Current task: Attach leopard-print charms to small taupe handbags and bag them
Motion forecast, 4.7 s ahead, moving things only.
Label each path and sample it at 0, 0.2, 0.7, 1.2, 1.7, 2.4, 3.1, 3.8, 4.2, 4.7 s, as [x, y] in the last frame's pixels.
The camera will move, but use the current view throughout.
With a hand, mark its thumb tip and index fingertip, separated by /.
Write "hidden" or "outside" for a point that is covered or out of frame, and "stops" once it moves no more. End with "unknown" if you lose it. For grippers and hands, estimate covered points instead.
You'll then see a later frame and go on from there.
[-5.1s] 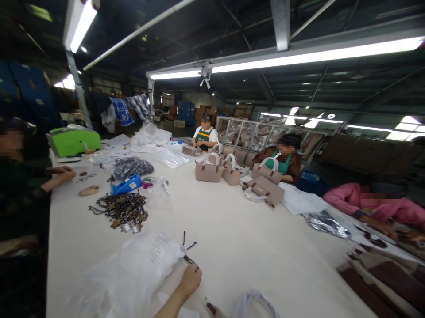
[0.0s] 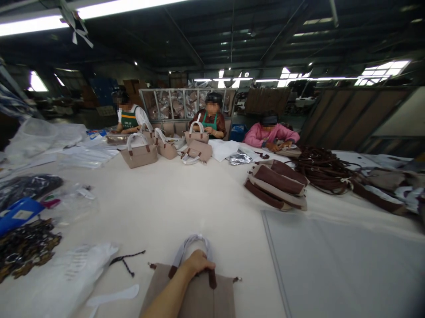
small taupe handbag with wrapped handles: hidden [192, 302] outside outside outside outside outside outside outside outside

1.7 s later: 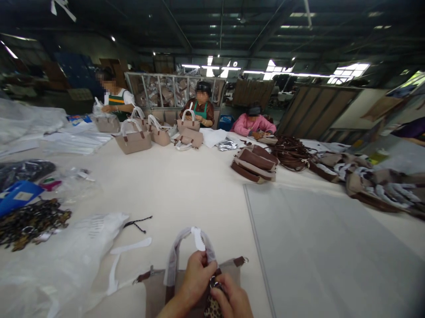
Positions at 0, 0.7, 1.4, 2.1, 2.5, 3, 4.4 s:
small taupe handbag with wrapped handles: [189, 295] [190, 307] [191, 310] [191, 315] stops
leopard-print bear charm with ring and cord: [213, 305] outside [213, 317] outside outside [209, 311] [202, 315]
left hand: [214, 266]/[214, 262] [217, 270]/[215, 263] [213, 274]/[212, 265] [213, 273]/[213, 264] [210, 273]/[209, 266] [207, 275]/[205, 272] [210, 278]/[211, 277]
right hand: [215, 290]/[212, 289] [216, 297]/[213, 297] [215, 294]/[216, 297] [215, 312]/[210, 309] [214, 300]/[208, 299] [216, 297]/[212, 295] [209, 300]/[208, 301]

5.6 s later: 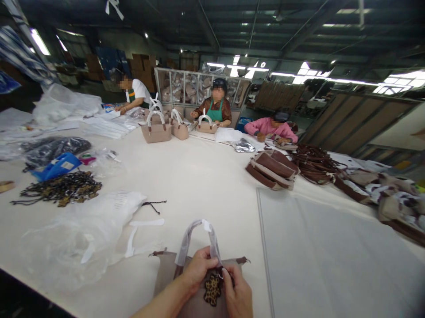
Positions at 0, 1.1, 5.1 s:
small taupe handbag with wrapped handles: [198, 287] [197, 282] [196, 259]
leopard-print bear charm with ring and cord: [212, 287] [215, 279] [221, 248]
left hand: [221, 264]/[223, 258] [224, 264]/[222, 265] [229, 276]/[229, 273]
right hand: [224, 269]/[221, 274] [228, 269]/[225, 275] [239, 247]/[231, 248]

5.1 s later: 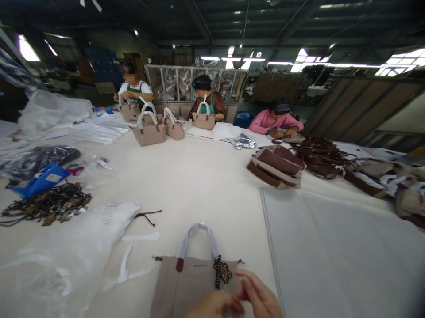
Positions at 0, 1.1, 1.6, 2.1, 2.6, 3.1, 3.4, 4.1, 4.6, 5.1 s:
small taupe handbag with wrapped handles: [195, 286] [196, 279] [199, 282] [199, 286] [199, 280] stops
leopard-print bear charm with ring and cord: [223, 271] outside outside outside outside outside outside outside outside outside
left hand: [234, 310]/[235, 304] [217, 283]/[218, 286] unknown
right hand: [245, 271]/[235, 270] [240, 315]/[228, 296] outside outside outside outside outside/[218, 306] [221, 315]/[219, 311] stops

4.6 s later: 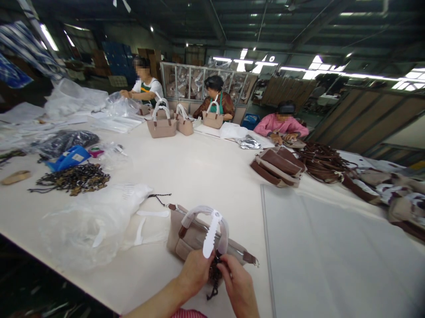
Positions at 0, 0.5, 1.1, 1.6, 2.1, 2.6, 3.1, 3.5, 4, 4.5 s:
left hand: [211, 257]/[214, 260] [210, 257]/[215, 262] [217, 268]/[218, 266] [212, 267]/[216, 265] [210, 268]/[215, 265] [212, 271]/[215, 266] [213, 260]/[212, 266] [214, 263]/[213, 267] [208, 257]/[212, 260] [208, 252]/[212, 255]
right hand: [222, 264]/[218, 263] [222, 263]/[218, 264] [227, 266]/[221, 263] [223, 266]/[221, 269] [224, 268]/[223, 271] [222, 268]/[220, 271] [221, 266]/[219, 268] [221, 269]/[221, 274] [226, 265]/[224, 259] [225, 258]/[221, 252]

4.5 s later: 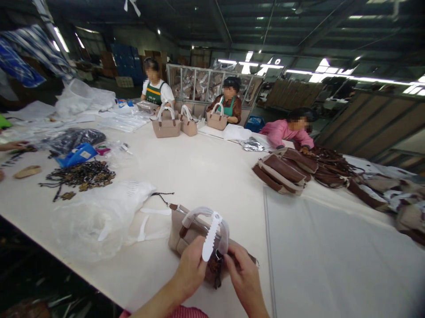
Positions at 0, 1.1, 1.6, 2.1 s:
leopard-print bear charm with ring and cord: [214, 269] [217, 274] [218, 275] [221, 276]
left hand: [210, 250]/[214, 252] [215, 254]/[213, 260] [221, 262]/[217, 266] [220, 268]/[217, 263]
right hand: [227, 256]/[223, 250] [226, 250]/[223, 252] [224, 252]/[222, 256] [223, 256]/[225, 260]

